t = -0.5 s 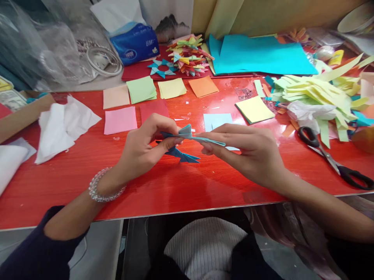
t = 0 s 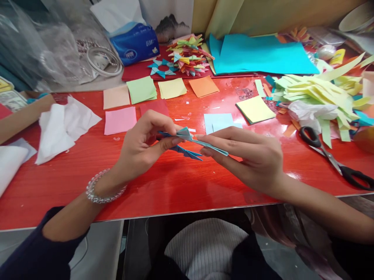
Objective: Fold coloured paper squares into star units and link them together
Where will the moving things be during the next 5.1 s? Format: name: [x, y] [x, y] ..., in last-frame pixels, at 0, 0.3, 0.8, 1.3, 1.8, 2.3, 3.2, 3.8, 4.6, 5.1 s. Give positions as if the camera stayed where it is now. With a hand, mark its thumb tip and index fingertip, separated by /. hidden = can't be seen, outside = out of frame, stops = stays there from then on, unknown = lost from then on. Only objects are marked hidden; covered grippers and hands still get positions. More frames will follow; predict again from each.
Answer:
blue linked paper star units: [179, 141] [179, 140] [179, 138] [181, 140] [183, 141] [183, 140] [183, 142] [183, 142] [186, 145] [186, 146]
light blue folded paper unit: [210, 146] [206, 153] [203, 158] [210, 148] [211, 147] [210, 148] [210, 148] [207, 143] stops
left hand: [181, 144]/[177, 134] [182, 142]/[179, 138] [182, 141]/[177, 136] [183, 143]/[178, 138] [184, 145]/[179, 141] [184, 145]/[181, 138] [183, 148]/[181, 140] [182, 148]/[180, 143] [182, 149]/[185, 148] [183, 150]/[185, 149]
right hand: [211, 148]/[196, 146] [213, 149]/[195, 148] [214, 152]/[192, 150] [214, 146]/[194, 141] [211, 146]/[198, 138] [213, 148]/[198, 136] [209, 146]/[203, 147] [204, 151]/[201, 144] [204, 150]/[199, 136] [207, 143]/[208, 137]

